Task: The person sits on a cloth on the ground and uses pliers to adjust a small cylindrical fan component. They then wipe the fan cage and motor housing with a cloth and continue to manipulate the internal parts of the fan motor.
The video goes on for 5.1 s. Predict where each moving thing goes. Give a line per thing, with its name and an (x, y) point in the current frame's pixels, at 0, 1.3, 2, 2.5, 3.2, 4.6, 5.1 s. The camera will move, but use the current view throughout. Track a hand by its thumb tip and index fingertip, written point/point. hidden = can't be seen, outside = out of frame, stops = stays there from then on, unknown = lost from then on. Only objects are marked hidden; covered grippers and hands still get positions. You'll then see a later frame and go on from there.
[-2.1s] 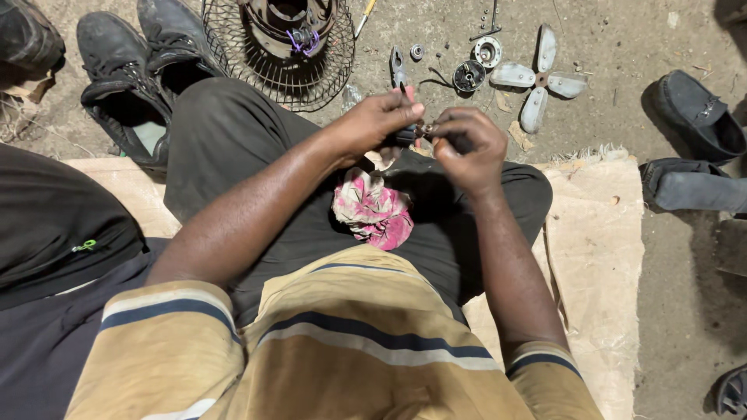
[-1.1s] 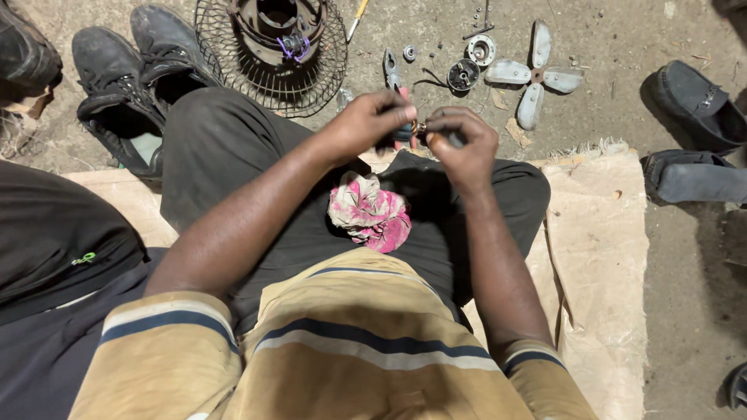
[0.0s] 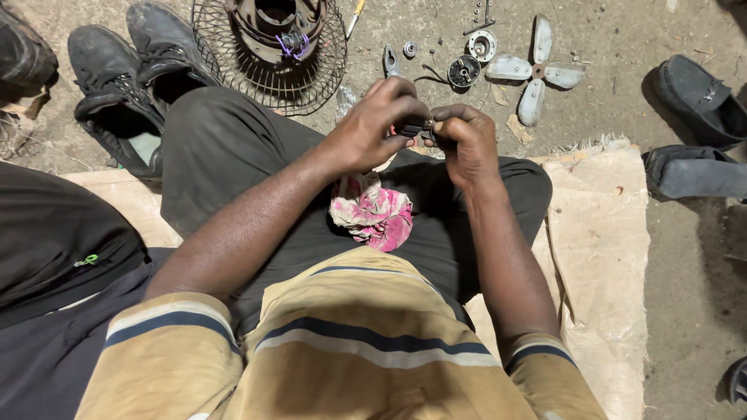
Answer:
small cylindrical motor armature: (411, 127) (398, 118) (407, 109) (404, 109) (400, 124) (403, 116) (388, 95)
small dark piece of sandpaper: (439, 139) (449, 133) (430, 137) (426, 134) (449, 137) (426, 136) (449, 117)
left hand: (414, 142)/(424, 108) (404, 95)/(404, 111) (413, 131)/(416, 89) (410, 132)/(409, 81) (405, 105)/(403, 117) (408, 141)/(409, 96) (401, 112)/(386, 89)
right hand: (444, 126)/(439, 116) (432, 127)/(431, 119) (430, 123)/(427, 112) (432, 121)/(428, 111) (435, 133)/(433, 123) (433, 129)/(429, 119) (452, 107)/(445, 100)

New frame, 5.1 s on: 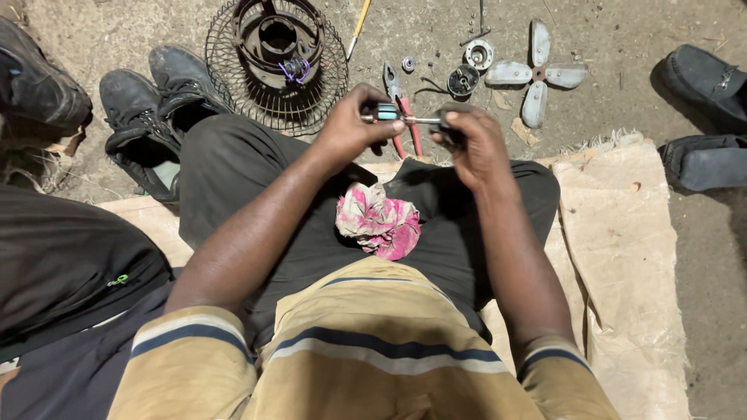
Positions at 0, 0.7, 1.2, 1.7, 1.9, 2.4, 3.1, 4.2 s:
small cylindrical motor armature: (388, 113) (389, 127) (394, 125) (408, 147) (385, 140) (393, 154) (395, 94) (393, 111)
small dark piece of sandpaper: (449, 128) (426, 153) (430, 154) (448, 169) (445, 169) (439, 168) (428, 112) hidden
left hand: (400, 128)/(386, 107) (406, 129)/(397, 129) (407, 139)/(397, 123) (407, 165)/(409, 129) (404, 119)/(402, 141) (395, 171)/(406, 141) (394, 98)/(402, 90) (402, 122)/(399, 98)
right hand: (451, 119)/(444, 112) (426, 141)/(429, 137) (430, 139)/(432, 134) (428, 152)/(422, 154) (425, 143)/(424, 133) (424, 150)/(422, 163) (427, 124)/(430, 106) (414, 132)/(415, 143)

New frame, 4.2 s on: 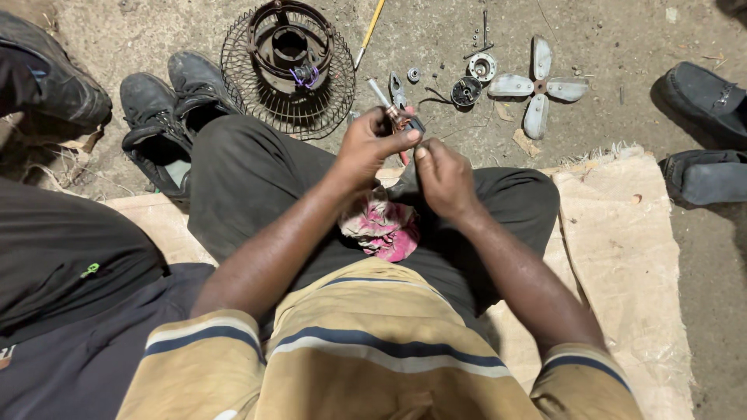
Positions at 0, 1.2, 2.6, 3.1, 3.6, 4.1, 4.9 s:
small cylindrical motor armature: (406, 123) (385, 129) hidden (432, 95) (482, 132) stops
small dark piece of sandpaper: hidden hidden (521, 115) (529, 150) stops
pink and white rag: (382, 229) (382, 229) (382, 229) (373, 245) (383, 191) (453, 149) outside
wire fan cage with motor housing: (287, 69) (287, 69) (287, 69) (287, 69) (283, 64) (276, 18) (290, 111)
left hand: (414, 135)/(411, 114) (407, 137)/(392, 113) (435, 97)/(421, 112) (431, 127)/(411, 103) (284, 42)/(270, 8) outside outside
right hand: (425, 146)/(425, 157) (394, 155)/(395, 154) (474, 138)/(473, 126) (348, 230)/(339, 202) (377, 199)/(375, 173) (458, 145)/(468, 112) (401, 9)/(385, 6)

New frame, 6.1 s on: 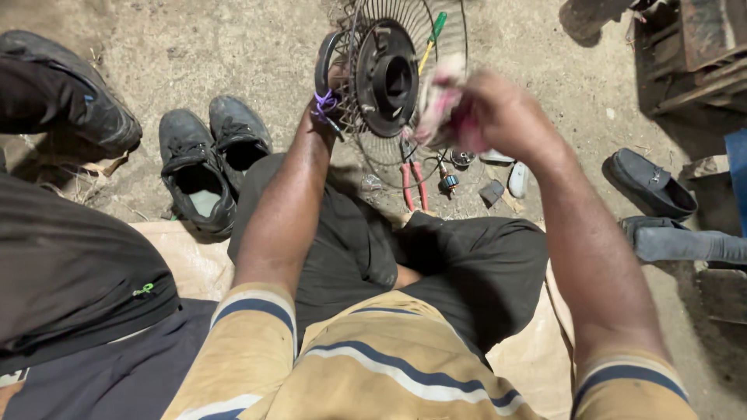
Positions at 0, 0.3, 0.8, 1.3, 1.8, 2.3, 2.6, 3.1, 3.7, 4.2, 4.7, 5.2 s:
pink and white rag: (447, 111) (445, 44) (417, 45) (404, 116) (388, 92) (402, 104) (475, 78) (455, 88) (444, 126) (403, 134) (396, 157) (542, 187)
wire fan cage with motor housing: (391, 79) (389, 90) (392, 78) (390, 83) (391, 99) (389, 78) (390, 84) (387, 78) (372, 80) (421, 105) (402, 126) (346, 83)
left hand: (369, 65)/(371, 55) (367, 61)/(367, 50) (364, 65)/(371, 50) (366, 61)/(375, 43) (374, 70)/(383, 62) (371, 63)/(376, 60) (366, 66)/(370, 63) (357, 55)/(366, 51) (366, 61)/(372, 56) (399, 95)/(413, 82) (383, 84)/(389, 69) (350, 60)/(352, 42)
right hand: (467, 102)/(457, 98) (453, 79)/(450, 45) (401, 92)/(412, 57) (407, 117)/(402, 105) (390, 150)/(389, 130) (395, 145)/(376, 136) (464, 112)/(459, 87) (466, 109)/(455, 100) (437, 133)/(432, 117) (404, 153)/(395, 138) (389, 177)/(397, 161) (546, 189)/(549, 165)

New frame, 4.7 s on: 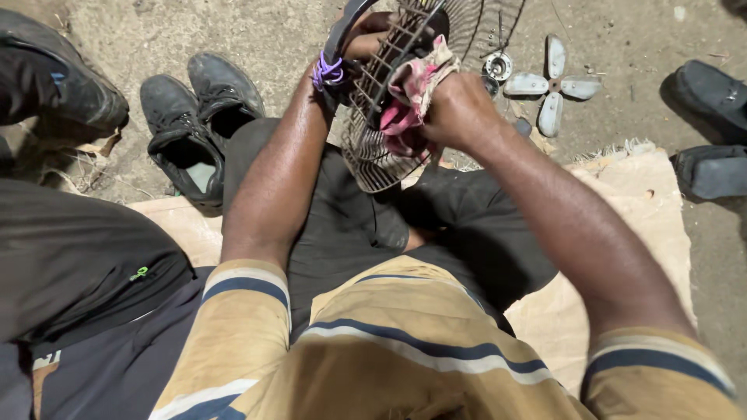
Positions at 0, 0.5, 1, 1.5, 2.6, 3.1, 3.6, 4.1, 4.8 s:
pink and white rag: (414, 99) (596, 128) (495, 167) (480, 155) (462, 107) (492, 94) (453, 36) outside outside
wire fan cage with motor housing: (414, 64) (341, 16) (359, 53) (384, 12) (415, 48) (361, 68) (356, 83) (356, 88) outside
left hand: (391, 7)/outside outside outside (365, 1)/outside (406, 85)/(383, 1) (380, 70)/(348, 38) (360, 78)/(351, 53) outside (288, 13)/outside
right hand: (406, 125)/(415, 105) (601, 135)/(609, 100) (488, 174)/(500, 166) (516, 138)/(493, 121) (495, 86)/(462, 69) (490, 86)/(489, 81) (446, 34)/(449, 26) (410, 28)/(411, 19) outside

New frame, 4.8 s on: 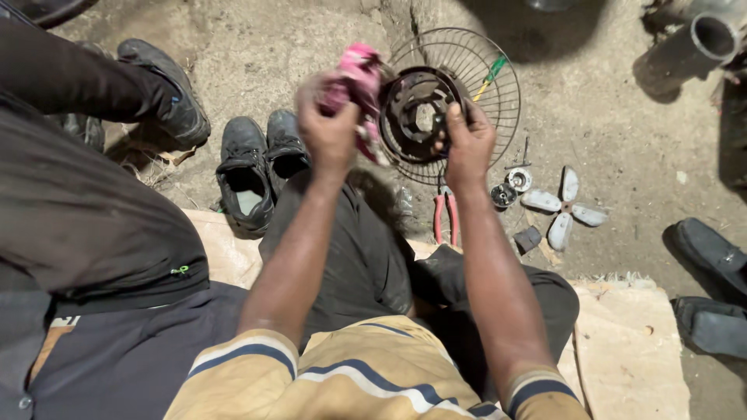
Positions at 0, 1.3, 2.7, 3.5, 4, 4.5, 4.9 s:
pink and white rag: (356, 93) (453, 119) (428, 140) (407, 83) (491, 83) (448, 144) (413, 194)
wire fan cage with motor housing: (434, 111) (498, 149) (524, 126) (497, 119) (485, 165) (520, 148) (525, 158)
left hand: (348, 104)/(330, 82) (447, 97)/(472, 97) (425, 131)/(441, 110) (453, 117)/(456, 88) (487, 115)/(488, 80) (429, 98)/(467, 110) (427, 154)/(433, 150)
right hand: (453, 106)/(448, 101) (523, 151)/(518, 129) (563, 130)/(556, 129) (540, 146)/(602, 125) (505, 149)/(516, 126) (518, 153)/(535, 126) (537, 157)/(559, 131)

